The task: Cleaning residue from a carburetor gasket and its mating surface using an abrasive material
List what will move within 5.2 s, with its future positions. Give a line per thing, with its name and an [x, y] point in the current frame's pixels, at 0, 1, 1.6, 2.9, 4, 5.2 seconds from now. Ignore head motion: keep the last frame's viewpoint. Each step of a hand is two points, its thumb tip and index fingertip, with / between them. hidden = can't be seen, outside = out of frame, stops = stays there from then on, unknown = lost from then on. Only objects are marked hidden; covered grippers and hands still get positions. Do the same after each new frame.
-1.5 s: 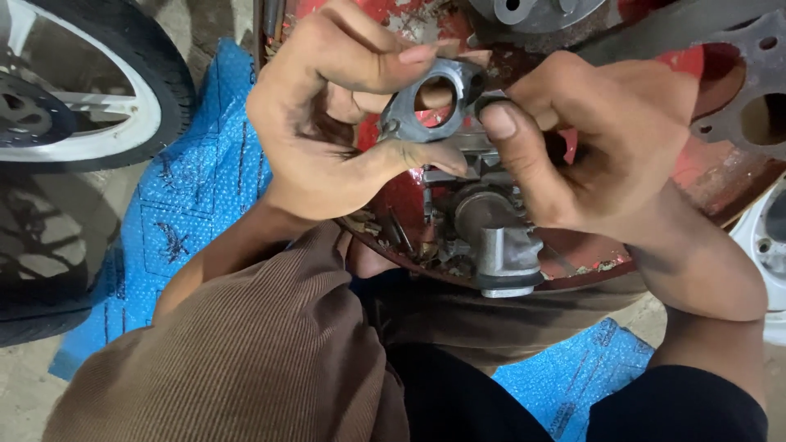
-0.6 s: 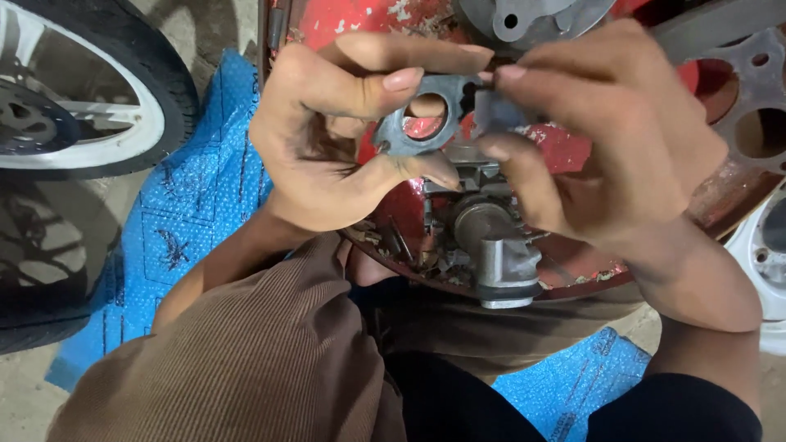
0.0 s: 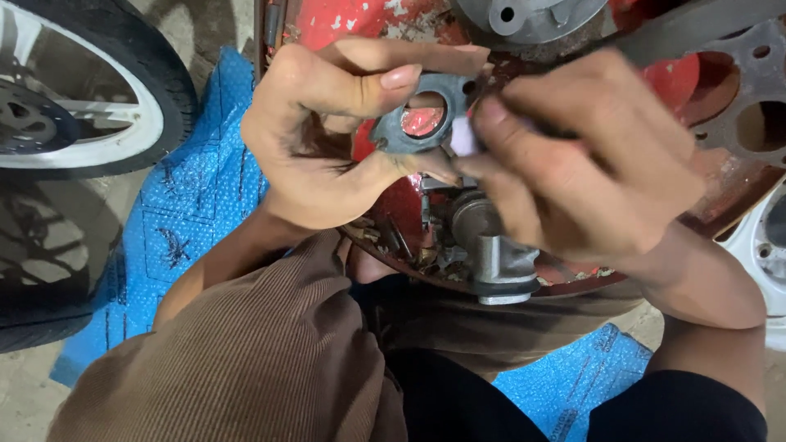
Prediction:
small piece of sandpaper: [464, 136] [466, 136] [486, 108] [471, 137] [461, 158] [463, 149]
left hand: [451, 165]/[391, 88] [451, 165]/[394, 94] [463, 182]/[397, 93] [444, 161]/[398, 89] [452, 171]/[404, 100] [456, 179]/[423, 68]
right hand: [463, 137]/[479, 114] [463, 134]/[482, 113] [489, 114]/[506, 99] [476, 131]/[495, 118] [464, 159]/[476, 134] [493, 141]/[501, 127]

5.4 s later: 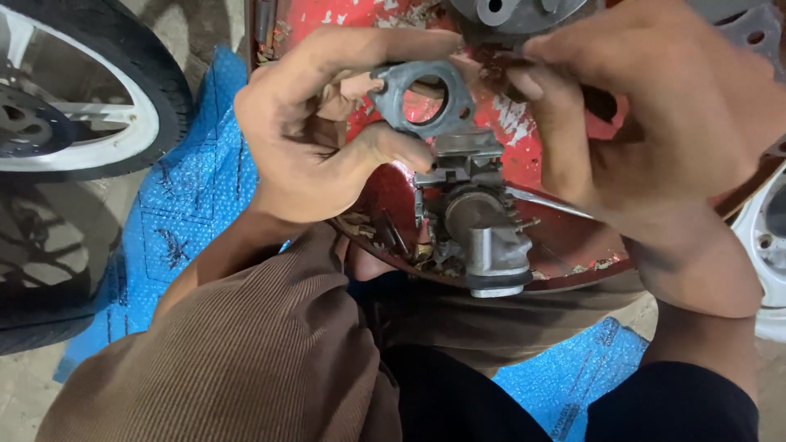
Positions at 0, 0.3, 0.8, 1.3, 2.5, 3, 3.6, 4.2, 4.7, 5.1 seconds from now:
dark gray carburetor gasket: [424, 98] [422, 94] [427, 100] [432, 100] [430, 99] [433, 100] [422, 95] [438, 101] [447, 102] [434, 93]
small piece of sandpaper: [518, 60] [472, 119] [461, 127] [455, 144] [457, 145] [465, 143] [526, 61] [501, 94] [522, 102] [486, 116]
left hand: [443, 163]/[418, 48] [441, 150]/[414, 47] [442, 156]/[432, 47] [442, 161]/[428, 45] [444, 162]/[431, 44] [427, 123]/[428, 36] [409, 110]/[439, 39] [444, 131]/[472, 38] [463, 186]/[430, 15] [461, 178]/[413, 9]
right hand: [535, 46]/[550, 54] [481, 112]/[502, 102] [476, 123]/[498, 123] [473, 133]/[493, 147] [469, 135]/[481, 148] [482, 119]/[495, 134] [534, 54]/[555, 52] [460, 122]/[489, 100] [479, 138]/[515, 103] [492, 106]/[507, 94]

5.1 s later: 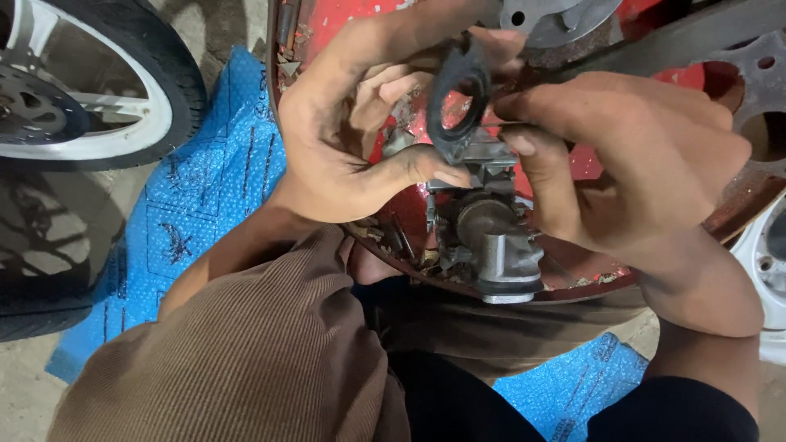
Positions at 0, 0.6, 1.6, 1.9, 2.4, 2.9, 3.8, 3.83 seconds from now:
dark gray carburetor gasket: [458, 99] [455, 103] [446, 73] [444, 83] [446, 131] stops
small piece of sandpaper: [504, 124] [477, 143] [499, 133] [530, 117] [498, 153] [495, 152] [482, 169] [492, 165]
left hand: [477, 184]/[446, 19] [472, 182]/[449, 26] [467, 153]/[450, 19] [482, 176]/[455, 29] [477, 213]/[471, 126] [476, 214]/[469, 140] stops
right hand: [509, 115]/[527, 104] [487, 140]/[504, 129] [497, 130]/[514, 102] [519, 119]/[527, 97] [503, 145]/[513, 139] [504, 149]/[510, 145] [496, 175]/[494, 172] [501, 168]/[500, 160]

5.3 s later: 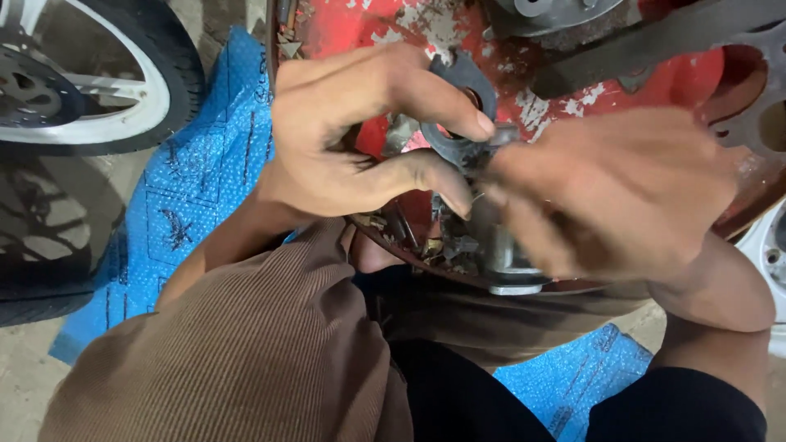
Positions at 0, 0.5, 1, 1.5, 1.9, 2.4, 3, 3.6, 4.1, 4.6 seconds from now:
dark gray carburetor gasket: [458, 113] [455, 124] [459, 114] [462, 105] [459, 105] [456, 117] [454, 101] [440, 53] [438, 71] [453, 92]
small piece of sandpaper: [484, 174] [494, 170] [503, 141] [513, 120] [506, 133] [510, 131] [492, 148] [548, 103] [530, 65] [551, 85]
left hand: [486, 210]/[473, 135] [481, 225]/[465, 140] [491, 204]/[477, 121] [493, 175]/[484, 111] [490, 190]/[486, 112] [488, 192]/[482, 123] [484, 188]/[476, 104] [463, 107]/[446, 69] [446, 81]/[443, 44] [474, 117]/[474, 65]
right hand: [512, 163]/[506, 178] [509, 163]/[512, 171] [518, 140]/[515, 144] [523, 118]/[530, 112] [524, 146]/[519, 140] [522, 121]/[521, 140] [514, 159]/[511, 154] [550, 91]/[554, 92] [535, 54]/[533, 42] [512, 84]/[528, 56]

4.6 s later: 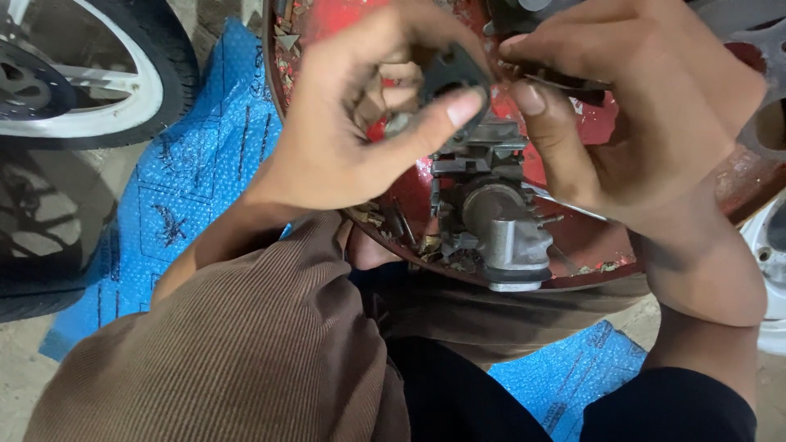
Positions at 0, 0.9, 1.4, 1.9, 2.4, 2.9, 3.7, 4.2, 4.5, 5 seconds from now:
dark gray carburetor gasket: [454, 86] [436, 40] [440, 41] [441, 36] [451, 37] [450, 41] [448, 46] [451, 43] [446, 43] [446, 47]
small piece of sandpaper: [553, 81] [514, 92] [513, 87] [519, 91] [510, 95] [502, 98] [513, 85] [521, 78] [515, 59] [514, 64]
left hand: [475, 112]/[476, 58] [430, 43]/[409, 113] [431, 46]/[421, 105] [432, 35]/[406, 109] [438, 38]/[427, 114] [440, 40]/[431, 112] [436, 42]/[415, 119] [438, 38]/[434, 104] [440, 41]/[451, 73] [437, 45]/[444, 84]
right hand: [514, 79]/[530, 51] [500, 74]/[516, 65] [493, 77]/[519, 64] [497, 71]/[507, 57] [495, 81]/[499, 65] [484, 85]/[499, 76] [498, 66]/[503, 54] [506, 58]/[512, 44] [511, 47]/[520, 42] [513, 57]/[518, 46]

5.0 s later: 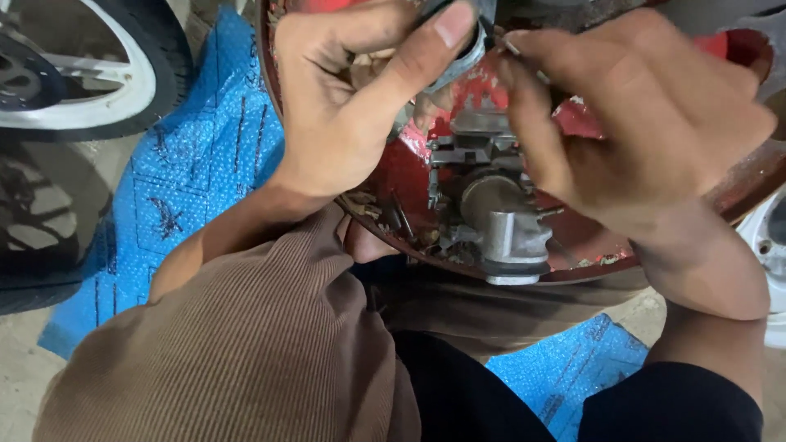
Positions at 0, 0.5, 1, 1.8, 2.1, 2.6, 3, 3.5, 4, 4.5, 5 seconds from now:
dark gray carburetor gasket: [454, 37] [452, 40] [457, 38] [455, 54] [447, 55] [438, 62] [436, 72] stops
small piece of sandpaper: [521, 56] [516, 69] [516, 55] [557, 47] [545, 48] [499, 100] [507, 94] [506, 94] [508, 89] [503, 83] [504, 74]
left hand: [446, 35]/[451, 75] [445, 37]/[423, 103] [454, 39]/[437, 94] [463, 51]/[475, 61] [447, 32]/[469, 41] [440, 36]/[434, 91] [439, 44]/[417, 113] [440, 42]/[417, 113] [440, 38]/[416, 112] [438, 38]/[424, 102] [443, 34]/[419, 99]
right hand: [518, 49]/[525, 37] [509, 65]/[522, 51] [509, 63]/[517, 54] [508, 41]/[535, 22] [521, 45]/[531, 22] [481, 91]/[498, 79] [490, 84]/[505, 75] [496, 90]/[510, 74] [501, 86]/[505, 75] [492, 80]/[506, 69] [494, 77]/[512, 58]

